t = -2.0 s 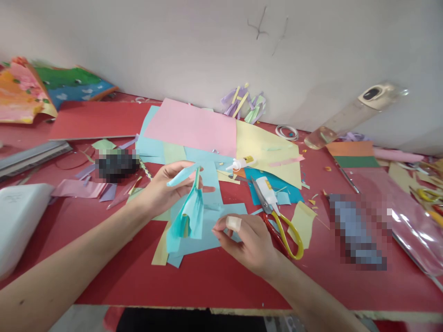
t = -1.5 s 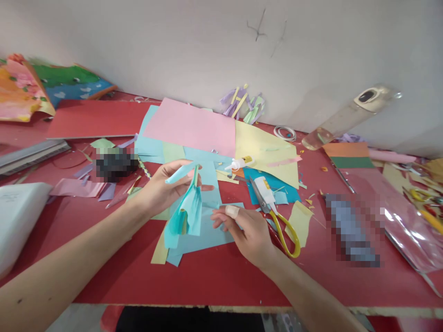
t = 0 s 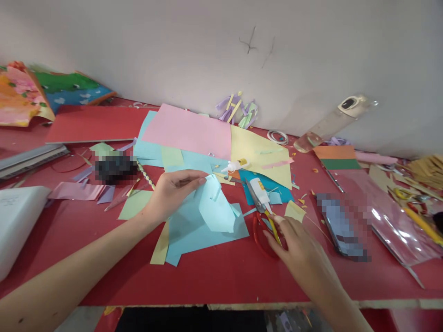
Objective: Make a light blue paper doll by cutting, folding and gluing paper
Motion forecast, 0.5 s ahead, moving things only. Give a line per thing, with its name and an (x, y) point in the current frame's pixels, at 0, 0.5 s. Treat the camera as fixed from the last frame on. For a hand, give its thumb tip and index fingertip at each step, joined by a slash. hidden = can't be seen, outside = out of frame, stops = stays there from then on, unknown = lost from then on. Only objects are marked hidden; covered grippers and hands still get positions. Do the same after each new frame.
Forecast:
scissors with red and yellow handles: (265, 217) (287, 214)
right hand: (271, 230)/(271, 220) (295, 231)/(291, 210)

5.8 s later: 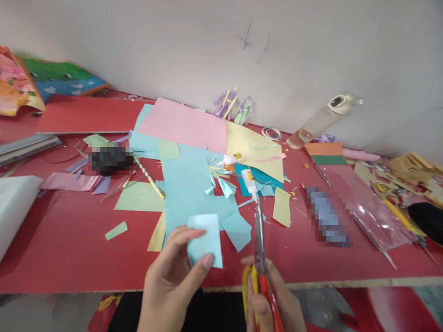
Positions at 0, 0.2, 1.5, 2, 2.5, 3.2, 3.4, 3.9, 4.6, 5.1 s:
light blue paper piece: (206, 240) (186, 219) (208, 178) (217, 160) (222, 175) (237, 174) (241, 172) (235, 178) (228, 180) (222, 183)
scissors with red and yellow handles: hidden (269, 247) (285, 223) stops
paper doll with pleated light blue skirt: (225, 186) (225, 186) (225, 186) (225, 186) (225, 186) (225, 185) (225, 186) (229, 199) (226, 197) (226, 197)
left hand: (207, 250)/(200, 235) (189, 236)/(179, 215) (211, 186)/(211, 170) (221, 164)/(221, 159) (220, 177)/(220, 168) (213, 176)/(217, 173) (213, 175)/(215, 176) (219, 181)/(224, 181) (215, 178)/(218, 181) (217, 181)/(218, 175)

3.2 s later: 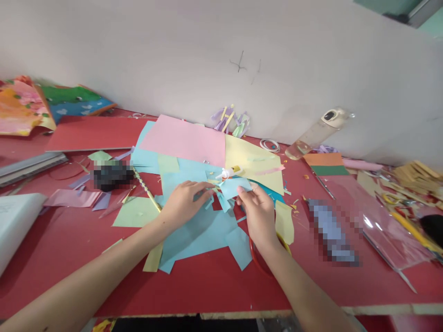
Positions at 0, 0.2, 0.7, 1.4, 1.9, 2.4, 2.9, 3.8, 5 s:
light blue paper piece: (234, 188) (238, 187) (231, 194) (225, 196) (219, 199) (221, 198) (216, 199) (215, 201) (215, 196)
paper doll with pleated light blue skirt: (223, 200) (223, 201) (225, 217) (211, 216) stops
left hand: (211, 191)/(215, 187) (211, 190)/(213, 190) (216, 197)/(221, 197) (212, 194)/(215, 196) (214, 196)/(215, 191) (214, 195)/(216, 187) (211, 194)/(216, 190) (213, 192)/(217, 189) (213, 196)/(217, 180)
right hand: (239, 187)/(238, 186) (242, 187)/(242, 184) (236, 202)/(229, 198) (237, 193)/(234, 183) (228, 198)/(230, 186) (234, 191)/(232, 184) (227, 196)/(227, 188) (225, 197)/(221, 200) (225, 196)/(224, 197)

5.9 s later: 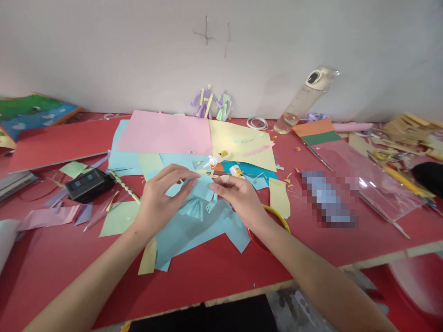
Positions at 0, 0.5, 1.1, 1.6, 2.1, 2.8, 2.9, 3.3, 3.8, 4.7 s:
left hand: (193, 181)/(200, 179) (197, 182)/(202, 176) (199, 184)/(199, 181) (198, 184)/(201, 188) (197, 185)/(199, 182) (199, 185)/(201, 186) (199, 184)/(201, 184) (200, 186)/(201, 186) (202, 184)/(202, 188) (197, 181)/(198, 178)

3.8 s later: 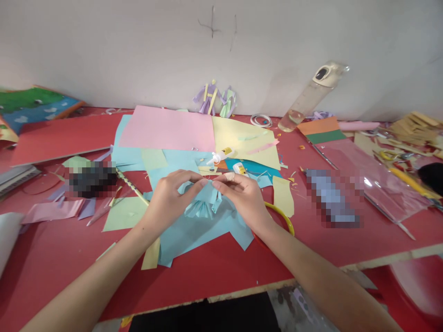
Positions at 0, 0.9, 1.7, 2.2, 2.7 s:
light blue paper piece: (208, 193) (206, 186) (202, 185) stops
scissors with red and yellow handles: (278, 215) (278, 215) (278, 215) (278, 215) (254, 204)
left hand: (206, 181)/(206, 184) (201, 177)/(202, 174) (204, 182)/(199, 179) stops
right hand: (213, 182)/(214, 183) (215, 180)/(215, 182) (211, 188)/(214, 188) (208, 193)/(214, 191) (250, 208)/(251, 200)

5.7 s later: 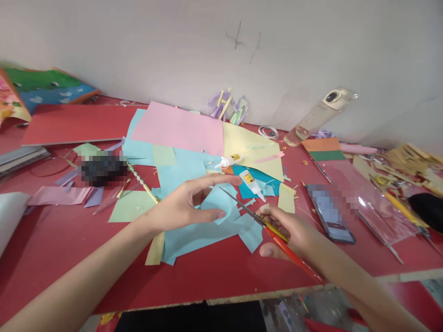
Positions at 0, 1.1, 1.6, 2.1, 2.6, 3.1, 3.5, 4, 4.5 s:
light blue paper piece: (221, 201) (222, 197) (218, 195) (216, 188) (225, 190) (228, 196) (225, 196) stops
scissors with red and yellow handles: (267, 227) (270, 225) (271, 209) (256, 211) (281, 215) stops
left hand: (225, 212)/(242, 184) (224, 190)/(223, 191) (222, 185)/(218, 189) (216, 177)/(216, 174) (215, 181)/(214, 182) (209, 194)/(215, 192) (213, 188)/(219, 185) (216, 191)/(228, 186) (220, 188)/(223, 184)
right hand: (253, 243)/(259, 225) (259, 242)/(271, 227) (267, 223)/(278, 205) (262, 214)/(263, 205) (232, 184)/(236, 185) (231, 187)/(229, 188) (231, 190)/(232, 188) (230, 190)/(234, 191) (233, 189)/(233, 186)

